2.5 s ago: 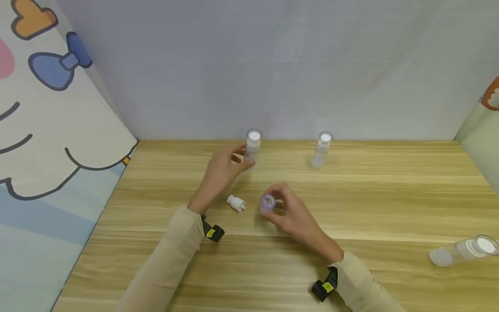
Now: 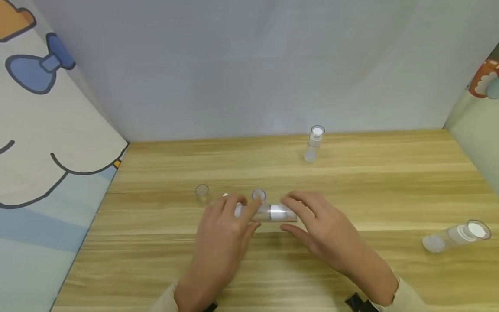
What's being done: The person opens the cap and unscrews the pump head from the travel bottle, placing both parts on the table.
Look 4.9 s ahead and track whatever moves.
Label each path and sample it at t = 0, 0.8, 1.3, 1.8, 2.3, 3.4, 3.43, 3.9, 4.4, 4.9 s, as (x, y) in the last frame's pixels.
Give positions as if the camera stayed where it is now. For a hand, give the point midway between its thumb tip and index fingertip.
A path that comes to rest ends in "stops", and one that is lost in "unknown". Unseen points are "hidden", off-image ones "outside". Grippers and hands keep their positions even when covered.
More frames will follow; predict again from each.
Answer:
clear travel bottle body: (253, 212) (269, 226) (269, 231) (268, 240) (254, 244) (237, 256) (236, 256) (234, 255) (230, 250) (235, 243)
white pump head: (281, 213) (290, 225) (294, 229) (290, 239) (281, 245) (266, 249) (266, 249) (262, 247) (259, 240) (262, 234)
clear plastic cap: (285, 213) (297, 226) (301, 228) (304, 239) (321, 244) (292, 195) stops
left hand: (257, 210) (269, 219) (271, 223) (274, 235) (259, 239) (246, 246) (246, 246) (243, 245) (241, 240) (245, 235)
right hand: (276, 209) (285, 219) (284, 225) (295, 234) (315, 242) (286, 201) (285, 200) (282, 198) (282, 197) (292, 197)

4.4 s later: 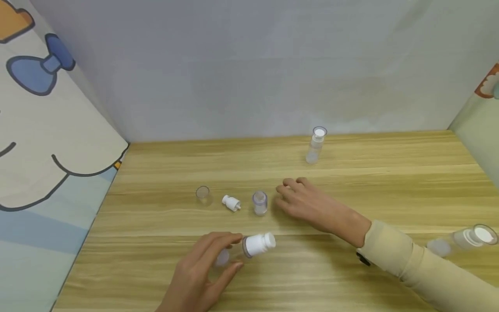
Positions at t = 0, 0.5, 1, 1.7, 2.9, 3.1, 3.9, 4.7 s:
clear travel bottle body: (230, 253) (235, 246) (237, 244) (252, 239) (268, 256) stops
white pump head: (259, 244) (262, 237) (264, 235) (280, 234) (285, 250) (285, 253) (288, 254) (290, 260)
left hand: (241, 243) (245, 238) (245, 237) (256, 232) (273, 249) (275, 250) (278, 248) (275, 250)
right hand: (283, 198) (293, 199) (290, 209) (281, 228) (275, 237) (279, 235) (272, 247) (276, 250)

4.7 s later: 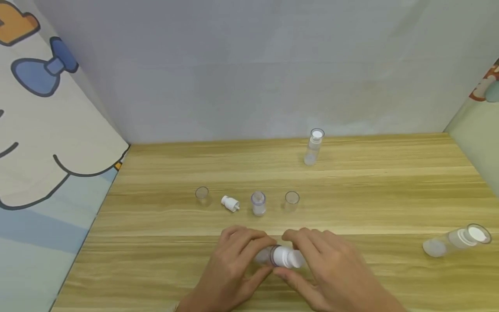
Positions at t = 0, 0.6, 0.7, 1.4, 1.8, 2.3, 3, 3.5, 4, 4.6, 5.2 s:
clear travel bottle body: (264, 256) (262, 253) (262, 252) (263, 253) (265, 252) (261, 251) (264, 249) (260, 250) (257, 249) (253, 248) (252, 248)
white pump head: (287, 257) (285, 251) (284, 249) (288, 251) (288, 250) (282, 252) (287, 248) (297, 233) (311, 216) (315, 201) (312, 202)
left hand: (273, 249) (270, 245) (269, 245) (274, 245) (274, 244) (272, 246) (267, 244) (263, 245) (260, 244) (255, 243) (255, 243)
right hand: (274, 248) (273, 252) (275, 251) (276, 240) (276, 244) (275, 251) (283, 246) (290, 231) (301, 216) (305, 199) (302, 200)

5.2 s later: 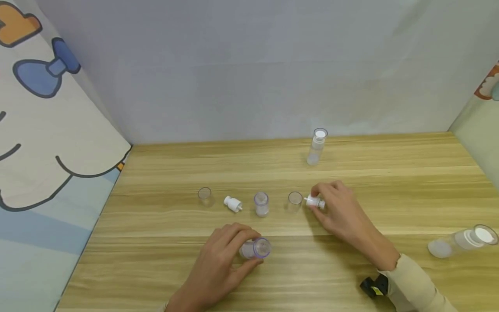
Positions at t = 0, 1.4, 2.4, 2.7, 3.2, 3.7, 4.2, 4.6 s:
clear travel bottle body: (255, 249) (254, 247) (232, 227) (226, 221) (220, 219) (218, 218) stops
left hand: (258, 244) (256, 243) (234, 222) (228, 217) (221, 215) (219, 213) (218, 212) (216, 210)
right hand: (305, 200) (304, 197) (317, 161) (316, 155) (309, 152) stops

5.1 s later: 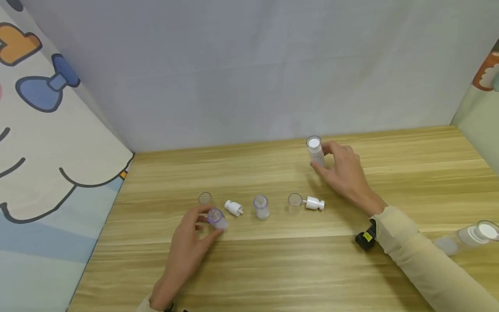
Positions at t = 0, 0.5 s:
left hand: (216, 215) (205, 215)

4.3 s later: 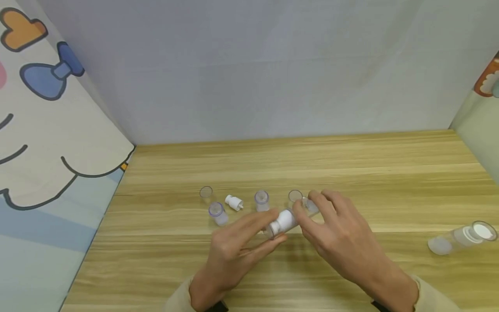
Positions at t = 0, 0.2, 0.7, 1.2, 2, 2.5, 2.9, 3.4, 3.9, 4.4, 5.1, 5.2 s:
clear travel bottle with white pump: (296, 217) (293, 217) (290, 214) (291, 222) (321, 212) (324, 214) (323, 217) (319, 222) (318, 222) (317, 222) stops
clear plastic cap: (273, 229) (269, 229) (265, 219) (266, 226) (251, 221) (251, 219) (252, 219) (252, 221) hidden hidden (249, 217) (248, 218)
left hand: (278, 223) (276, 223) (268, 213) (267, 221) (253, 217) (251, 218) (250, 218) (251, 217) (251, 218) (250, 216) stops
right hand: (295, 208) (294, 208) (299, 205) (304, 210) (317, 208) (316, 215) (313, 217) (308, 221) (308, 222) stops

